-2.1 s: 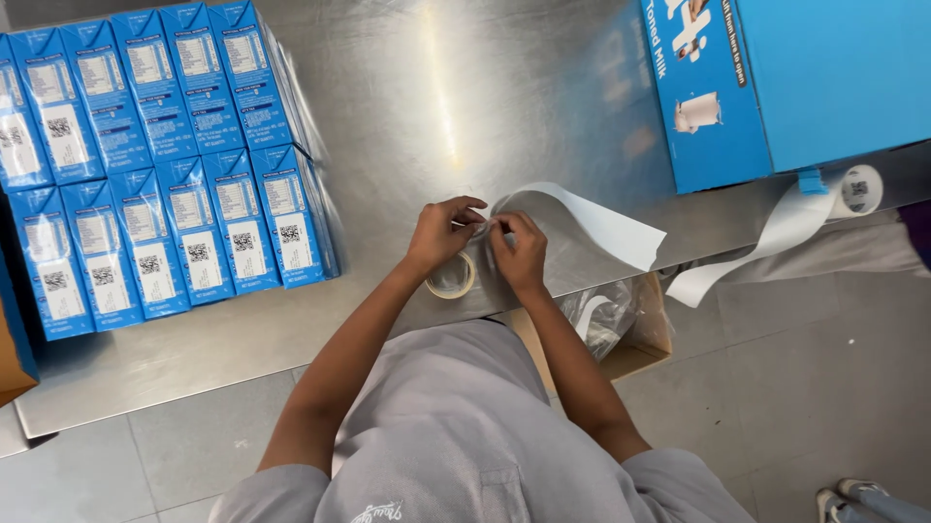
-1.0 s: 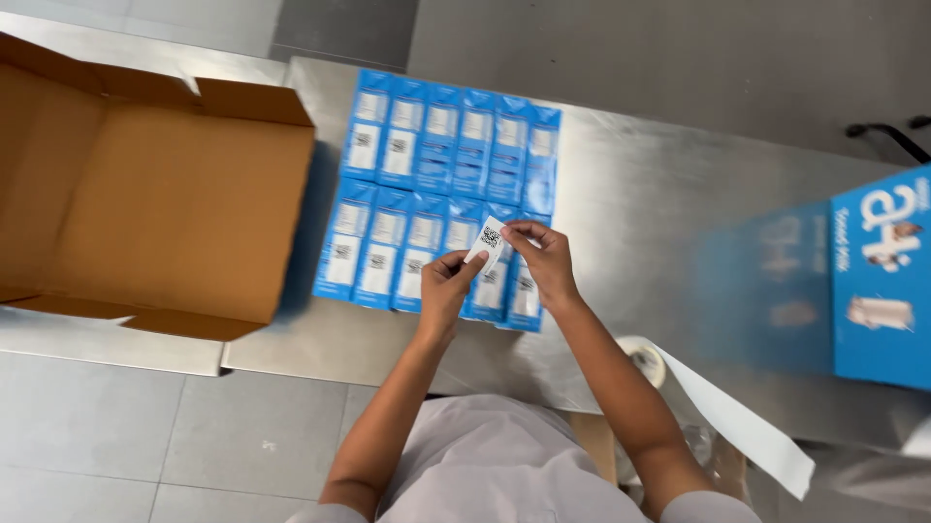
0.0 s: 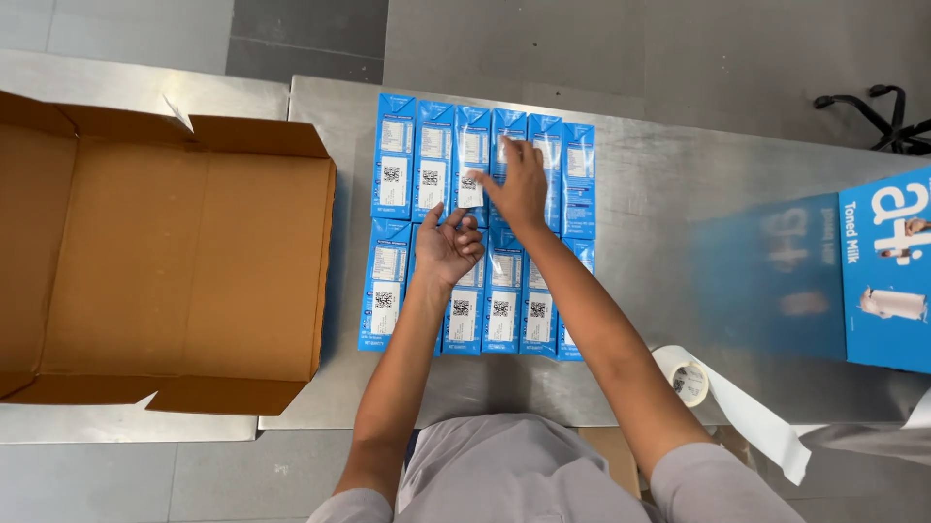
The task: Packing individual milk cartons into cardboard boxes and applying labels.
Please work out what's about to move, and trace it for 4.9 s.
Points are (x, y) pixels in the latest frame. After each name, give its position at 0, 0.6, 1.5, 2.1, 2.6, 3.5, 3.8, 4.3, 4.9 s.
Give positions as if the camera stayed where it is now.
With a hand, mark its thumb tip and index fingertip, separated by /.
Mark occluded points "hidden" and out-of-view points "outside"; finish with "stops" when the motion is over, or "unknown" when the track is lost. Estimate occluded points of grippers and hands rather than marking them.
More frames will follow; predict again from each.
roll of QR labels with trailing backing strip: (681, 378) (681, 378) (682, 384) (708, 391) (709, 386) (713, 373) stops
white QR code label: (470, 187) (489, 218) stops
white QR code label: hidden hidden hidden (738, 354) (734, 358) (627, 305) (573, 271) (521, 196) (522, 200)
left hand: (441, 204)/(462, 212) (554, 308)/(565, 308) (722, 357)/(730, 347) (725, 344)/(727, 338) (723, 344)/(732, 342) (614, 313)/(612, 310) (567, 288)/(566, 285) (485, 210)/(510, 217) (489, 226)/(516, 229)
right hand: (468, 176)/(507, 137) (656, 359)/(671, 352) (769, 342)/(748, 349) (752, 354)/(759, 346) (745, 349)/(743, 345) (643, 348)/(653, 335) (591, 257)/(586, 254) (525, 186)/(533, 181) (507, 218)/(556, 165)

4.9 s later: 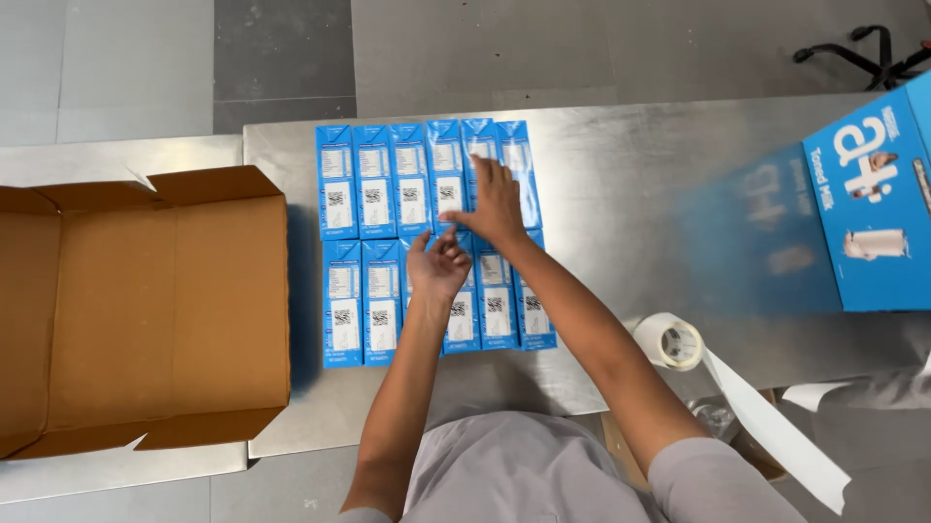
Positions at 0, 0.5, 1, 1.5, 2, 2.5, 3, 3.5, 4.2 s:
white QR code label: (449, 196) (440, 217) stops
white QR code label: hidden hidden hidden hidden hidden hidden (701, 325) (692, 331) (780, 345)
left hand: (427, 227)/(455, 225) (539, 288)/(553, 285) (679, 337)/(685, 309) (677, 317)/(673, 312) (671, 318)/(672, 309) (675, 320)/(680, 314) (674, 316)/(674, 309) (670, 322)/(675, 317) (718, 329)/(703, 322)
right hand: (438, 215)/(478, 156) (665, 338)/(668, 335) (715, 326)/(706, 327) (700, 328)/(716, 308) (709, 319)/(708, 317) (696, 323)/(692, 316) (699, 330)/(701, 325) (688, 328)/(688, 321) (744, 345)/(753, 343)

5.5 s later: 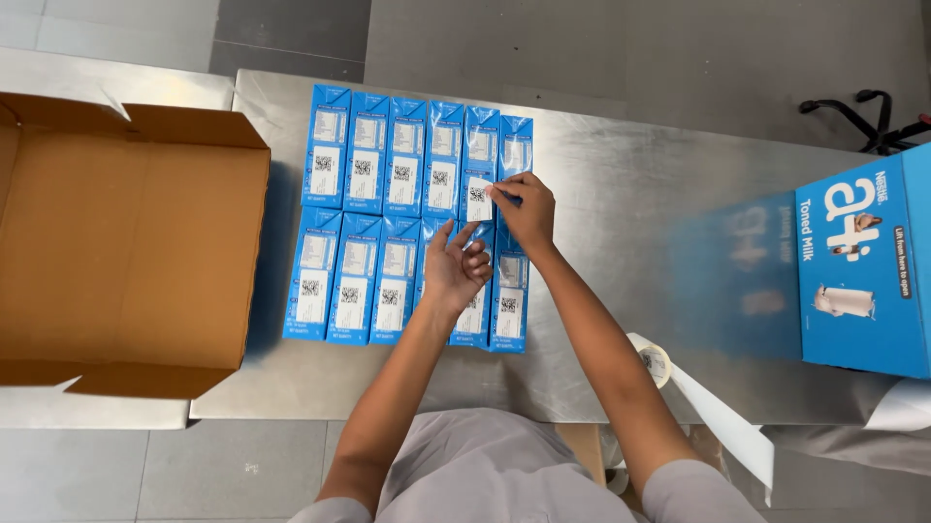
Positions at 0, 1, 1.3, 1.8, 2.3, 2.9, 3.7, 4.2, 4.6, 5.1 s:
roll of QR labels with trailing backing strip: (649, 362) (649, 362) (649, 362) (633, 372) (637, 366) (643, 369) (671, 392) (667, 363) stops
white QR code label: hidden hidden hidden hidden hidden hidden (732, 369) (559, 300) (517, 232) (506, 209)
left hand: (452, 221)/(481, 219) (474, 257)/(502, 251) (544, 293)/(566, 294) (669, 369)/(677, 339) (665, 340)/(662, 333) (666, 346)/(672, 343) (721, 371)/(708, 367) (548, 303)/(546, 304) (473, 251)/(508, 256) (465, 226)/(498, 229)
right hand: (487, 189)/(492, 185) (522, 277)/(557, 238) (658, 387)/(658, 386) (700, 357)/(693, 359) (685, 349)/(684, 345) (692, 354)/(694, 346) (704, 388)/(717, 385) (577, 290)/(572, 290) (522, 216)/(527, 210) (509, 194)/(541, 165)

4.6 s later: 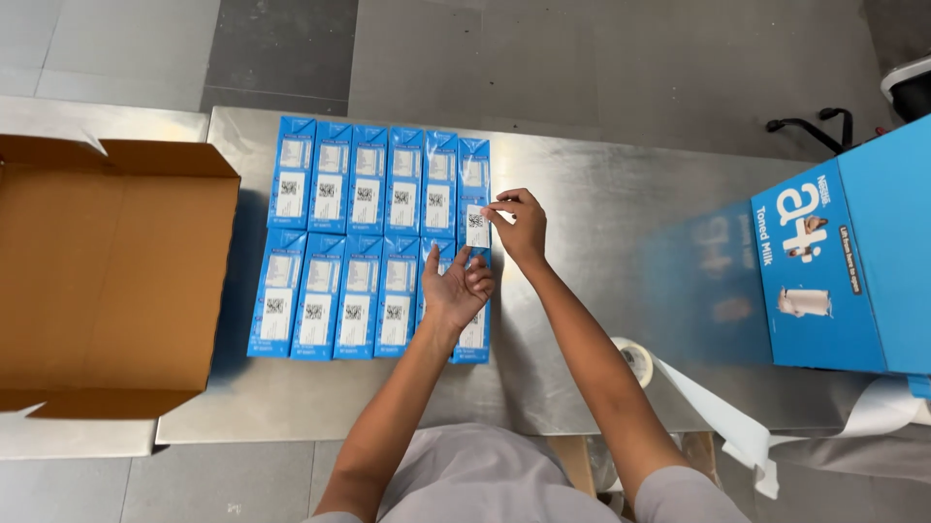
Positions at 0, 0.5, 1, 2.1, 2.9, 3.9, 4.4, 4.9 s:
white QR code label: (477, 227) (468, 206) stops
open cardboard box with blue outside: (111, 276) (111, 276) (111, 276) (111, 276) (111, 276) (177, 247) stops
blue milk carton: (278, 293) (278, 293) (278, 293) (278, 293) (274, 320) outside (13, 159) (17, 148)
left hand: (435, 245)/(468, 249) (428, 224)/(461, 226) (440, 237)/(471, 239) (301, 265)/(281, 259) (299, 352)/(285, 324) outside outside outside
right hand: (482, 212)/(488, 206) (470, 192)/(501, 164) (461, 211)/(495, 169) (453, 221)/(486, 197) (297, 257)/(334, 237) (89, 179)/(80, 134) (91, 150)/(78, 108) (74, 147)/(60, 103)

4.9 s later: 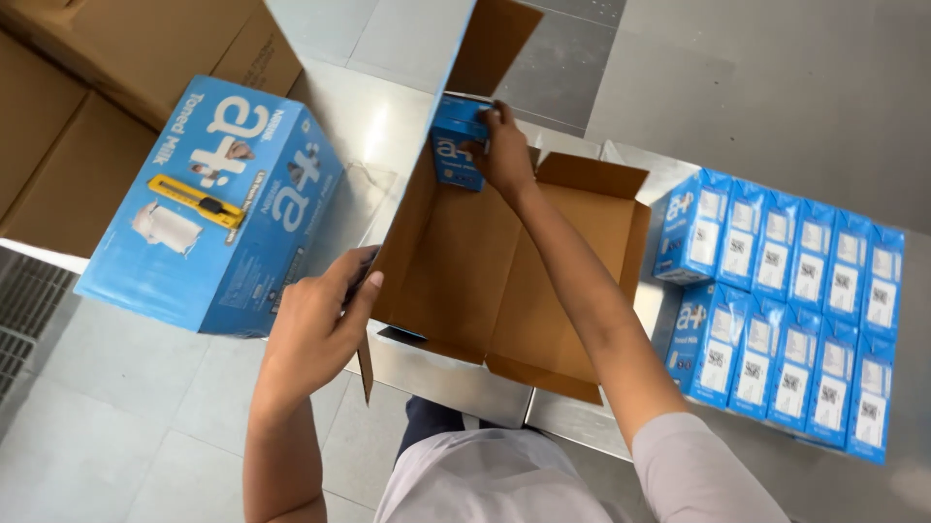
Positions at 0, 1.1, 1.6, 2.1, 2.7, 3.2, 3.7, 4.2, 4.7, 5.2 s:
open cardboard box with blue outside: (495, 254) (420, 225) (455, 245) (452, 250) (497, 270) (515, 262) (492, 244) (478, 240) (446, 231) (441, 221)
blue milk carton: (461, 142) (481, 119) stops
blue milk carton: (694, 227) (667, 203) (677, 229) (689, 195) (449, 203) (450, 190) (460, 173) (485, 153) stops
left hand: (373, 276)/(371, 253) (196, 222)/(218, 217) (228, 242)/(245, 238) (307, 367)/(304, 318) (436, 342)/(399, 324) (451, 345)/(392, 313) (447, 334)/(405, 314) (433, 322)/(398, 305) (410, 296)/(362, 284) (408, 295)/(358, 285)
right hand: (465, 147)/(482, 111) (654, 180)/(691, 138) (667, 206)/(707, 168) (699, 205)/(750, 154) (471, 213)/(487, 172) (464, 195)/(487, 153) (458, 207)/(470, 198) (476, 229)/(511, 194) (630, 336)/(638, 321) (632, 334)/(642, 329)

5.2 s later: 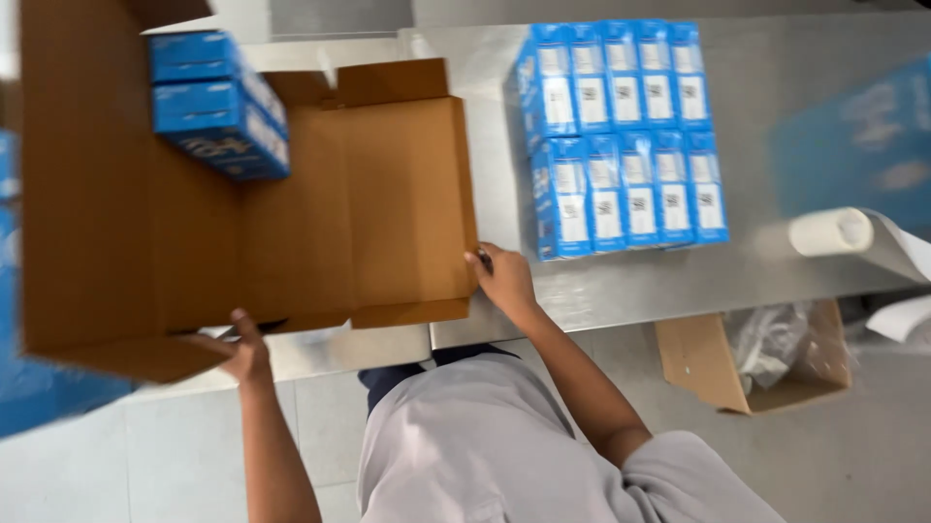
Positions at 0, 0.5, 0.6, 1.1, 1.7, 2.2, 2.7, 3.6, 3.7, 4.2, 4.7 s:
open cardboard box with blue outside: (269, 211) (270, 213) (273, 210) (313, 216) (276, 222) (288, 219) (297, 207) (308, 240) (304, 240) (273, 219) (287, 216)
blue milk carton: (563, 198) (555, 200) (558, 196) (528, 191) (231, 188) (226, 169) (224, 184) stops
blue milk carton: (548, 81) (548, 81) (548, 81) (548, 81) (548, 81) (548, 81) (540, 91) (532, 119) (509, 83) (307, 279) (291, 226)
left hand: (239, 311)/(179, 326) (240, 315)/(176, 325) (244, 312)/(192, 333) (266, 305)/(180, 319) (251, 305)/(152, 302) (252, 311)/(154, 305) (260, 304)/(210, 310) (264, 318)/(176, 322) (264, 322)/(174, 325) (254, 317)/(151, 315) (258, 324)/(166, 323)
right hand: (467, 255)/(478, 244) (527, 170)/(599, 146) (523, 167)/(594, 147) (511, 198)/(562, 173) (243, 211)/(249, 174) (244, 186)/(266, 147) (497, 95)/(559, 76) (506, 107)/(538, 106) (487, 89)/(520, 93) (283, 275)/(279, 240) (272, 253)/(280, 212)

